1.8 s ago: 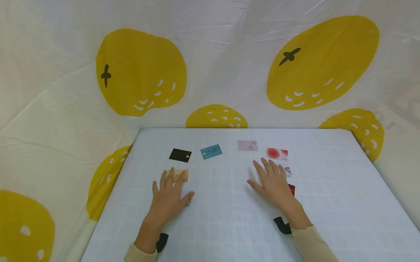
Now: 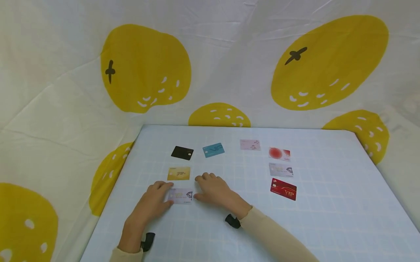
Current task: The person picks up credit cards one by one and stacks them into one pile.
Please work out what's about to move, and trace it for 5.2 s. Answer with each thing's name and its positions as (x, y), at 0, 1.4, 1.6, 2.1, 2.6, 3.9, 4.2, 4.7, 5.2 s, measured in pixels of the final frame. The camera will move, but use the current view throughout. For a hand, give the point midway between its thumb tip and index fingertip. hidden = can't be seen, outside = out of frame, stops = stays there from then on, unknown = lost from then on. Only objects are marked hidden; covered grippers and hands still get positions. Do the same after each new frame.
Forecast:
pale lavender card: (180, 196) (179, 195) (180, 195) (179, 195) (183, 193) (218, 174) (227, 171) (234, 170) (235, 170)
left hand: (171, 195) (171, 196) (171, 197) (169, 194) (170, 192) (206, 171) (217, 168) (224, 166) (226, 168)
right hand: (194, 190) (189, 194) (190, 195) (189, 193) (192, 190) (228, 170) (237, 168) (244, 167) (245, 167)

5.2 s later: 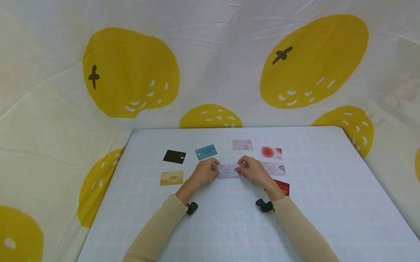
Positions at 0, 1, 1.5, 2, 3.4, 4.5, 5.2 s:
left hand: (219, 169) (219, 169) (220, 169) (220, 169) (171, 171) (161, 178) (162, 178)
right hand: (238, 168) (238, 168) (238, 167) (238, 167) (207, 164) (179, 174) (179, 176)

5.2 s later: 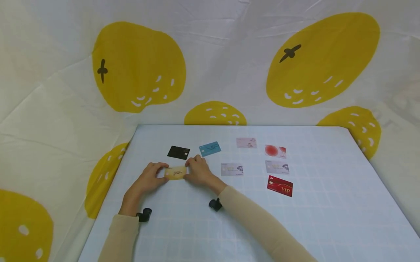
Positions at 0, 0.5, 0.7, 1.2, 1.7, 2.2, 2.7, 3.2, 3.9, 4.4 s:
gold VIP card: (175, 172) (176, 173) (176, 173) (176, 172) (177, 171) (186, 169) (201, 168) (216, 167) (229, 166) (232, 167)
left hand: (166, 174) (166, 173) (165, 173) (164, 169) (164, 167) (168, 162) (184, 160) (204, 167) (218, 165) (220, 167)
right hand: (183, 172) (183, 172) (183, 172) (184, 170) (186, 169) (194, 165) (211, 164) (227, 162) (241, 163) (243, 164)

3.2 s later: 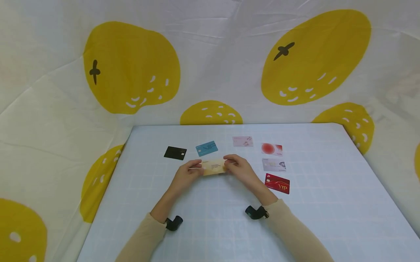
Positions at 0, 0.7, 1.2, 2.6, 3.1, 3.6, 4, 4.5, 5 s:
gold VIP card: (213, 167) (226, 165) (229, 167) (231, 167) stops
left hand: (201, 167) (215, 165) (217, 166) stops
right hand: (224, 162) (238, 162) stops

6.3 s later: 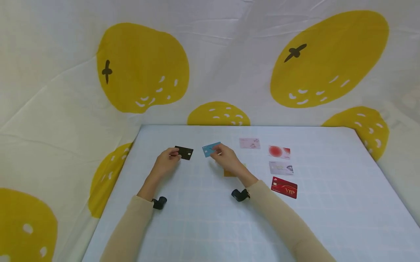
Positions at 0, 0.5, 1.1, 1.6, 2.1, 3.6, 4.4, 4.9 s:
black card: (183, 153) (183, 153) (183, 153) (183, 153) (183, 153) (201, 159) (223, 162) (232, 166)
left hand: (178, 153) (169, 148) (170, 144) (170, 145) (171, 147) (186, 155) (211, 158) (220, 162)
right hand: (211, 153) (197, 149) (195, 145) (197, 145) (198, 145) (214, 151) (237, 157) (245, 160)

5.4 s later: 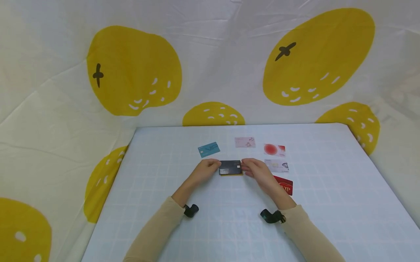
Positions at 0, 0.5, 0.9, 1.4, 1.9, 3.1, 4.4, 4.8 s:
left hand: (220, 163) (222, 165) (222, 165) (222, 166) (222, 166) (211, 162) (198, 152) (199, 152)
right hand: (244, 162) (244, 163) (244, 163) (244, 164) (244, 164) (241, 156) (215, 145) (215, 147)

